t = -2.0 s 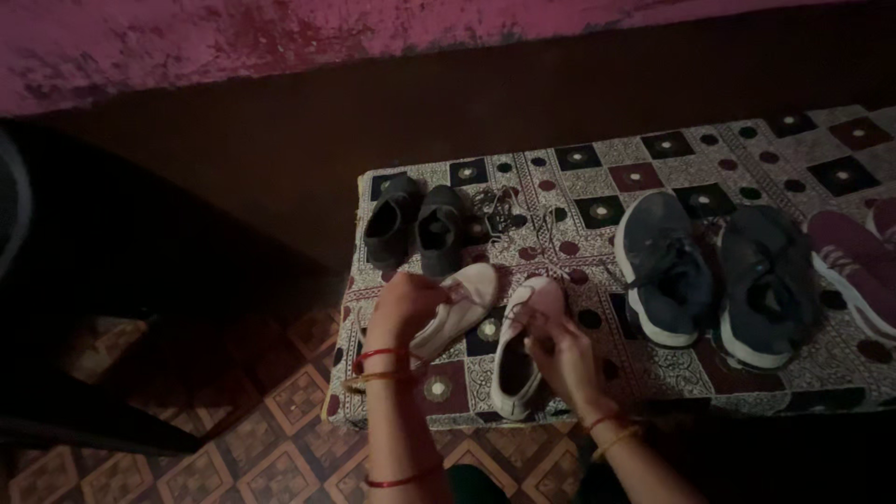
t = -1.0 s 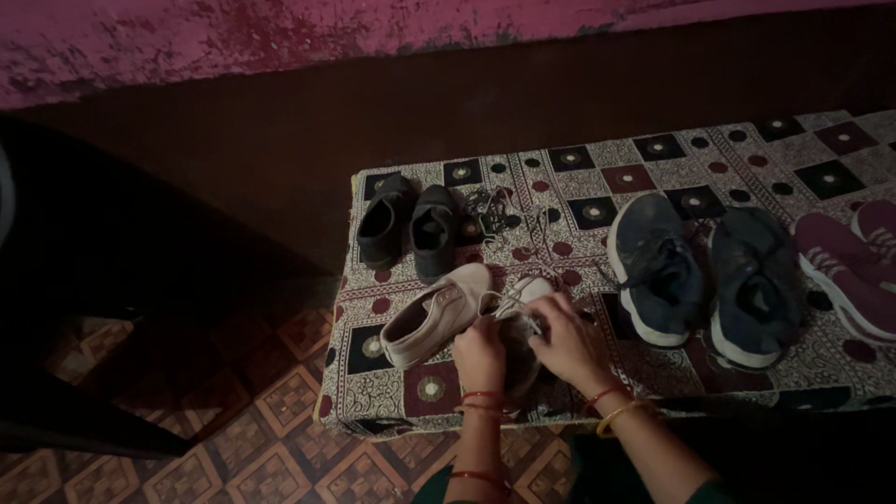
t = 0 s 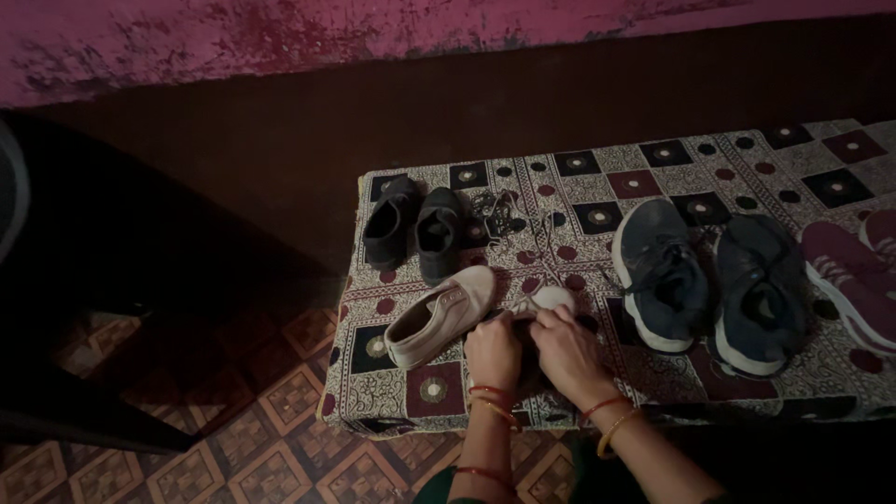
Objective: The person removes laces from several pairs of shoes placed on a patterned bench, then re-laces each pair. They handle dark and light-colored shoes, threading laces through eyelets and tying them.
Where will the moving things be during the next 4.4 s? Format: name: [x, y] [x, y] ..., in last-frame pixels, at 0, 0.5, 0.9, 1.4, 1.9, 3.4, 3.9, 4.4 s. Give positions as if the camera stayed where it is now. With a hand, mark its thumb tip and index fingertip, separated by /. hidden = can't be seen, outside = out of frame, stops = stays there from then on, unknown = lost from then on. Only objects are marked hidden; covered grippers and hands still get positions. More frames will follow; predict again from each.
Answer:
white canvas shoe: [532, 339] [524, 333] [510, 330] [511, 340] [510, 343] [508, 348] [506, 341] [522, 346]
white shoelace: [529, 308] [527, 329] [540, 355] [523, 396] [544, 277] [785, 67] [556, 166] [543, 118]
left hand: [506, 323]/[510, 325] [505, 326]/[502, 326] [490, 324]/[491, 312] [501, 320]/[493, 309] [510, 332]/[507, 331] [524, 339]/[505, 337] [518, 327]/[507, 325] [539, 321]/[523, 325]
right hand: [545, 338]/[535, 334] [546, 338]/[546, 360] [565, 396]/[584, 410] [522, 403]/[506, 401] [555, 247]/[561, 209] outside [564, 127]/[563, 137] [528, 62]/[530, 76]

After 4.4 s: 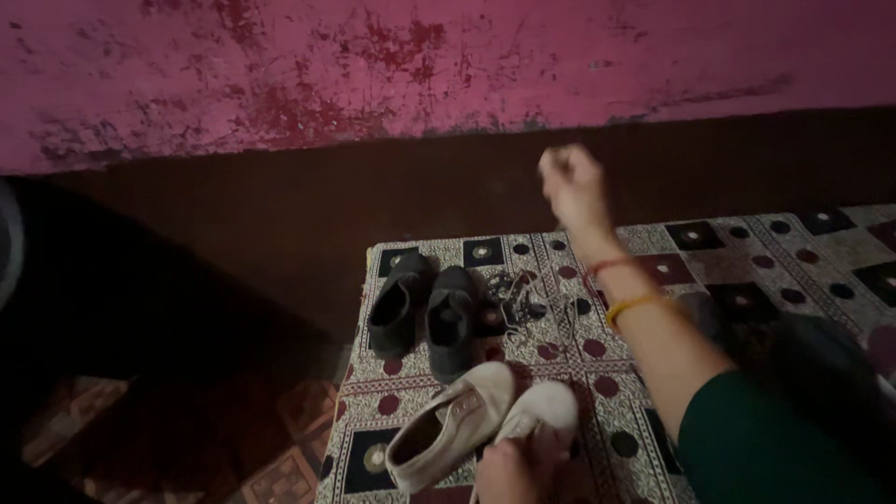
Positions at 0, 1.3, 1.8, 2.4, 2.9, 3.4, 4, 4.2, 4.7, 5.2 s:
white canvas shoe: [532, 437] [553, 401] stops
off-white canvas shoe: [451, 424] [451, 424] [451, 424] [451, 424] [451, 424] [474, 376] [480, 321] [476, 285] [476, 291] [488, 299]
white shoelace: [557, 210] [604, 230] [568, 267] [557, 273] [530, 267] [505, 263] [507, 253] [510, 251] [511, 260] [516, 302]
bundle of black shoelaces: [514, 298] [514, 298] [519, 284] [482, 273] [417, 277] stops
left hand: [553, 430]/[535, 430] [424, 294]/[407, 270] [510, 278]/[500, 237] [479, 258]/[481, 252] [420, 280]/[413, 272] [450, 357]/[435, 343] [490, 309]/[481, 303] [505, 278]/[466, 268] [516, 336]/[509, 320] [542, 373]/[532, 358]
right hand: [542, 156]/[544, 168] [616, 215]/[617, 211] [575, 297]/[563, 274] [562, 287]/[563, 283] [529, 274]/[535, 272] [499, 271]/[508, 271] [499, 255]/[507, 252] [510, 255]/[518, 248] [506, 262]/[514, 253] [526, 309]/[534, 307]

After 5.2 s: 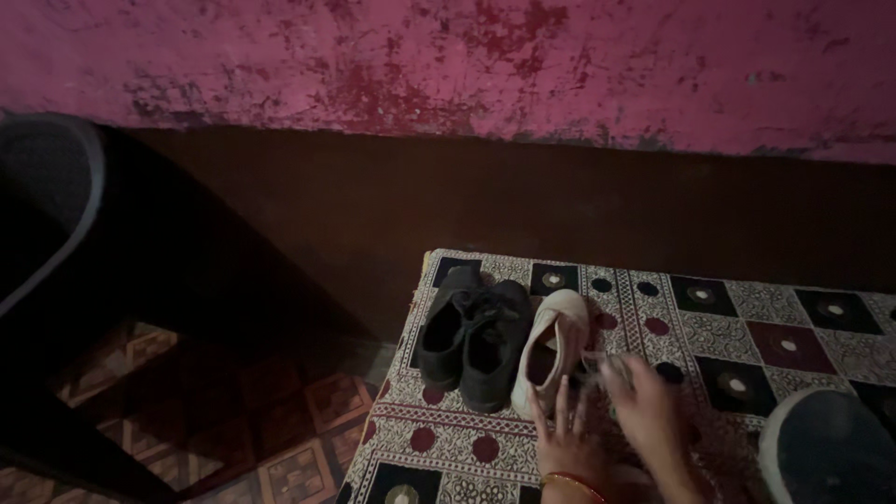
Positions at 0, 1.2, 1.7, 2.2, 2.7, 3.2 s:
white canvas shoe: [623, 476] [616, 387] [624, 379] [628, 367] [653, 369] [653, 369]
white shoelace: [599, 365] [737, 251] [695, 270] [677, 293] stops
navy sneaker with white sole: [829, 448] hidden hidden hidden [843, 435] [800, 454]
left hand: [608, 444]/[597, 419] [647, 368]/[617, 316] [663, 391]/[621, 344] [650, 410]/[625, 361] [800, 497]/[777, 422] outside/[775, 476]
right hand: [605, 368]/[614, 365] [731, 218]/[744, 219] [696, 250]/[707, 240] [724, 308]/[709, 283] [848, 496]/[838, 469] outside

